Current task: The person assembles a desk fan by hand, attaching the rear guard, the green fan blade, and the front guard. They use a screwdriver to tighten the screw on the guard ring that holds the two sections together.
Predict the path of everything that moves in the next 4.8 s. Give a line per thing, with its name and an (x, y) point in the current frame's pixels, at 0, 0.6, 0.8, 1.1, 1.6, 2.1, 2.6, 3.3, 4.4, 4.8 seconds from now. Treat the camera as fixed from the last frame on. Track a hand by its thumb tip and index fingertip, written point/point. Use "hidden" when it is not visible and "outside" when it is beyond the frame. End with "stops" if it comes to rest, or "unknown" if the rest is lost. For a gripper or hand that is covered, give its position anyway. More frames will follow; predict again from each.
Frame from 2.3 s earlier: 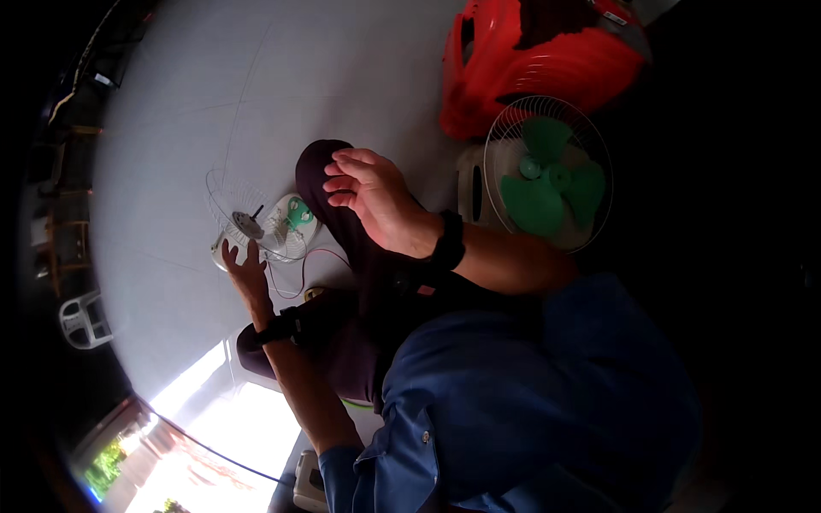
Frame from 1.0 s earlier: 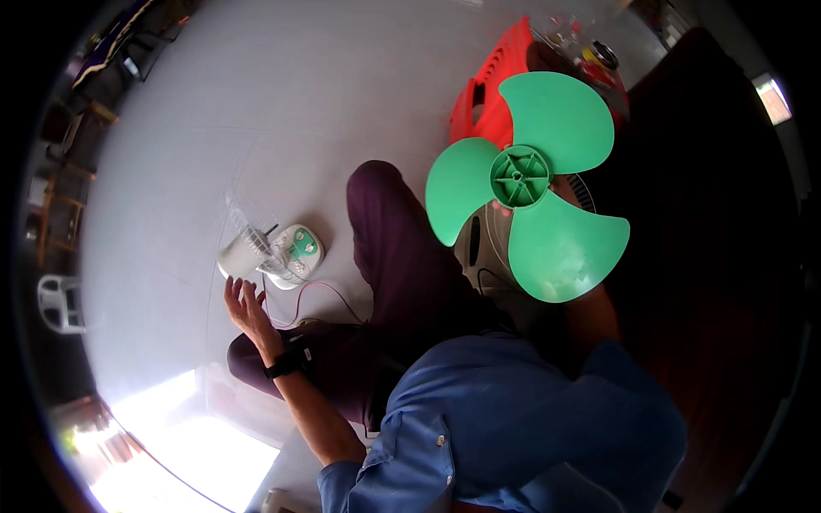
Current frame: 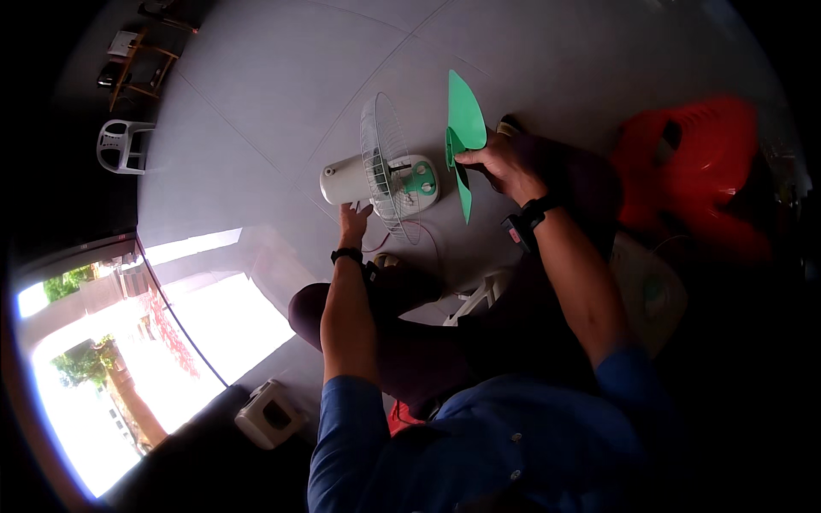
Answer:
white desk fan body with rear guard: (378, 182) (384, 183) (380, 176) (328, 189) (333, 228) (323, 244) (314, 267) (329, 243) (322, 257) (318, 268)
green three-wing fan blade: (460, 146) (447, 142) (444, 131) (432, 122) (386, 206) (342, 228) (343, 228) (344, 236) (324, 229) (347, 237)
left hand: (371, 204)/(356, 193) (382, 201)/(382, 197) (385, 194)/(385, 188) (355, 210)/(354, 195) (384, 232)/(386, 212) (379, 230)/(368, 208) (370, 241)/(357, 219) (371, 238)/(355, 213) (368, 239)/(356, 217) (382, 248)/(368, 226)
right hand: (458, 155)/(454, 135) (451, 147)/(447, 140) (451, 134)/(443, 127) (438, 141)/(432, 119) (422, 223)/(405, 177) (374, 218)/(363, 173) (357, 216)/(367, 166) (372, 228)/(364, 163) (353, 237)/(343, 170) (358, 230)/(362, 190)

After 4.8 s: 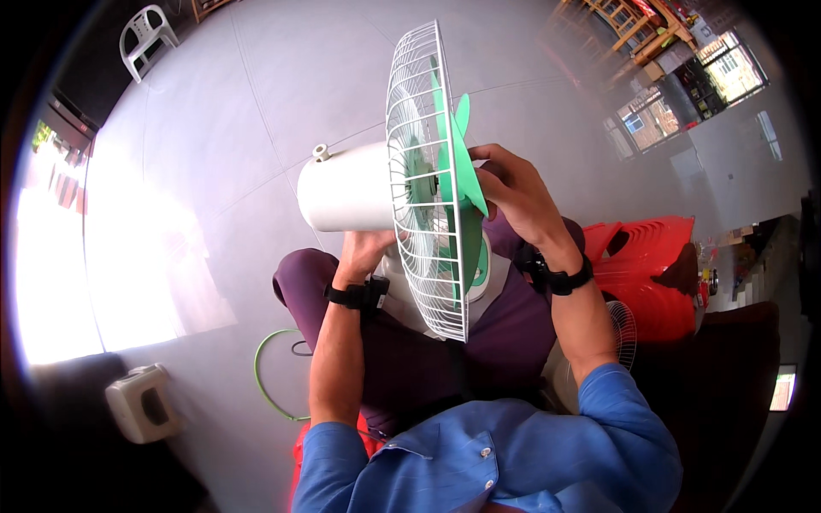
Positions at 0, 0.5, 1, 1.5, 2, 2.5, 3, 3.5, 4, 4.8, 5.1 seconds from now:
white desk fan body with rear guard: (400, 203) (349, 199) (349, 180) (362, 199) (375, 181) (405, 180) (411, 174) (402, 179) stops
green three-wing fan blade: (459, 182) (380, 148) (363, 141) (388, 160) (421, 161) (463, 162) (474, 155) (462, 164) (452, 162) (458, 165) (459, 162)
small green blade cap nut: (597, 343) (597, 343) (597, 343) (601, 341) (551, 154) (475, 143) (468, 149) (477, 149) stops
left hand: (406, 237)/(401, 213) (393, 217)/(388, 199) (390, 206)/(386, 192) (384, 215)/(382, 199) (390, 212)/(394, 195) (394, 198)/(405, 180) (397, 195)/(400, 170) (394, 194)/(400, 183) (385, 201)/(398, 178) (392, 194)/(397, 181) (394, 193)/(396, 182)
right hand: (469, 181)/(464, 163) (603, 204)/(596, 188) (595, 348)/(603, 340) (599, 347)/(603, 341) (533, 202)/(535, 158) (496, 175)/(493, 135) (489, 174)/(491, 135) (487, 166)/(489, 141) (488, 172)/(488, 142) stops

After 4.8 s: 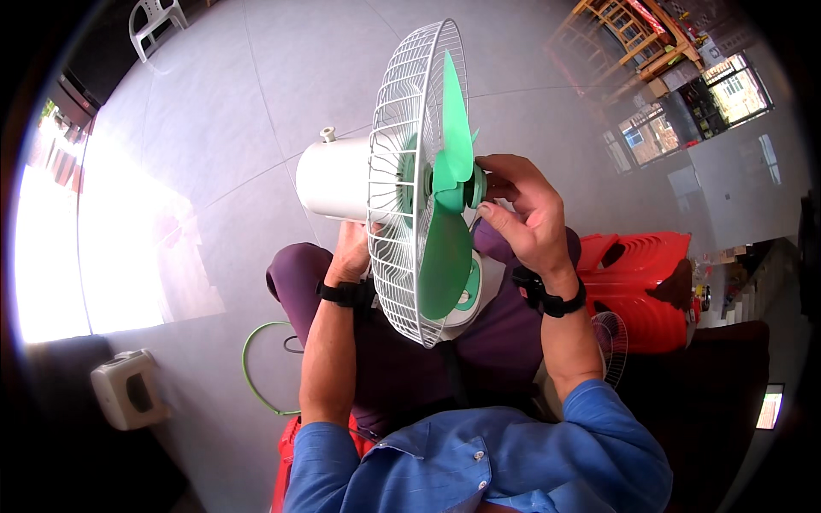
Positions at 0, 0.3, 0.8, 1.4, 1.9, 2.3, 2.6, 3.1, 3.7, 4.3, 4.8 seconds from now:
left hand: (385, 211)/(390, 195) (387, 211)/(390, 197) (386, 207)/(388, 195) (385, 229)/(384, 197) (379, 226)/(385, 199) (383, 220)/(391, 194) stops
right hand: (484, 204)/(485, 166) (482, 203)/(487, 168) (486, 199)/(486, 171) (478, 190)/(487, 163) (481, 207)/(483, 170) (476, 194)/(481, 169) (474, 190)/(484, 167) (476, 193)/(482, 168) (482, 198)/(485, 169) stops

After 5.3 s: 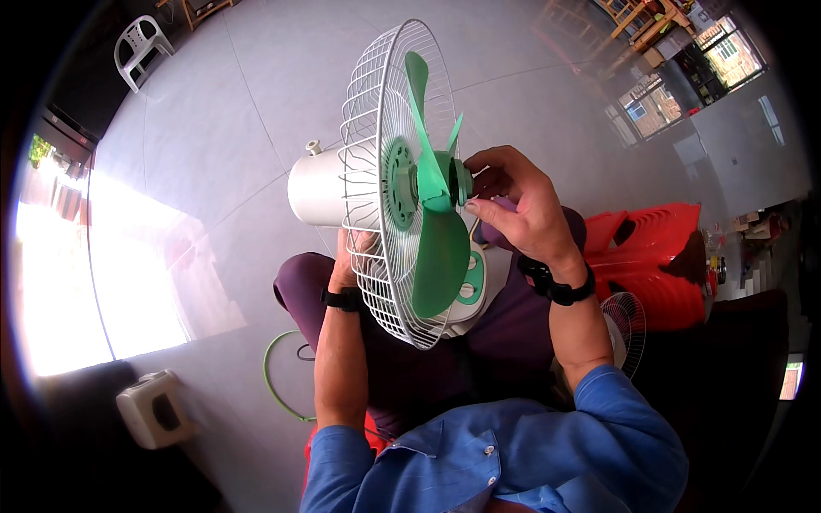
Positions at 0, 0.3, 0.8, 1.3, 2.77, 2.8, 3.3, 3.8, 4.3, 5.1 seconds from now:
small green blade cap nut: (463, 182) (461, 179) (458, 179) (460, 178) (457, 180) (457, 180) (454, 177) (450, 179) (444, 177) (457, 179)
right hand: (475, 203)/(472, 166) (474, 194)/(472, 165) (467, 194)/(469, 163) (468, 189)/(470, 165) (471, 196)/(469, 164) (470, 196)/(469, 166) (490, 200)/(489, 195) (496, 222)/(487, 213) (488, 224)/(476, 203) (464, 193)/(463, 168)

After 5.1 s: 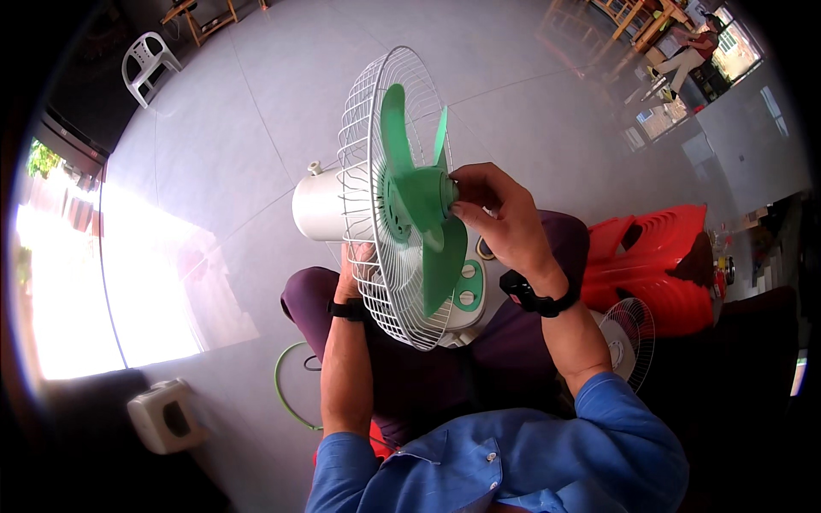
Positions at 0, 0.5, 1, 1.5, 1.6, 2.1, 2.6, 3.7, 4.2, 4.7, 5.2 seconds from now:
white desk fan body with rear guard: (382, 215) (352, 224) (353, 192) (409, 170) (409, 170) (400, 183) (421, 183) stops
green three-wing fan blade: (425, 196) (386, 188) (387, 168) (432, 167) (432, 169) (412, 197) (432, 198) (455, 195) (439, 201) (430, 198) (441, 197)
small green blade cap nut: (449, 192) (406, 180) hidden hidden hidden (425, 202) (440, 205) hidden (429, 213) (432, 209) (440, 210)
left hand: (378, 237)/(380, 220) (341, 242)/(341, 235) (347, 211)/(336, 207) (403, 200)/(396, 187) (403, 198)/(397, 187) (380, 218)/(379, 213) (389, 211)/(394, 200) (453, 222)/(444, 198) (426, 237)/(414, 227) (425, 216)/(418, 223) (434, 214)/(431, 213)
right hand: (457, 205)/(455, 181) (460, 201)/(460, 199) (457, 153)/(434, 153) (442, 168)/(437, 159) (438, 174)/(433, 163) (412, 214)/(411, 189) (416, 213)/(420, 191) (429, 202)/(427, 215) (429, 203)/(425, 210) (431, 219)/(427, 212) (440, 205)/(435, 207)

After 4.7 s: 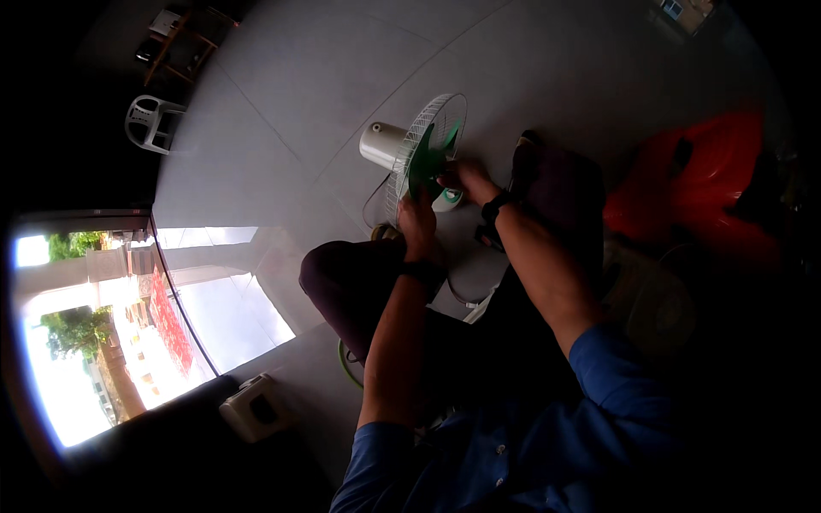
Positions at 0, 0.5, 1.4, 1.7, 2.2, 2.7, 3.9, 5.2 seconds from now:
left hand: (423, 185)/(423, 191) (428, 182)/(430, 180) (426, 179)/(431, 177) (424, 181)/(429, 178) (428, 181)/(433, 176) (425, 178)/(433, 176) (426, 180)/(432, 177) (460, 210)/(442, 191)
right hand: (443, 180)/(438, 173) (446, 164)/(442, 166) (446, 163)/(441, 164) (443, 168)/(439, 169) (443, 164)/(449, 162) (445, 167)/(442, 169) (441, 164)/(445, 162) (463, 143)/(463, 150)

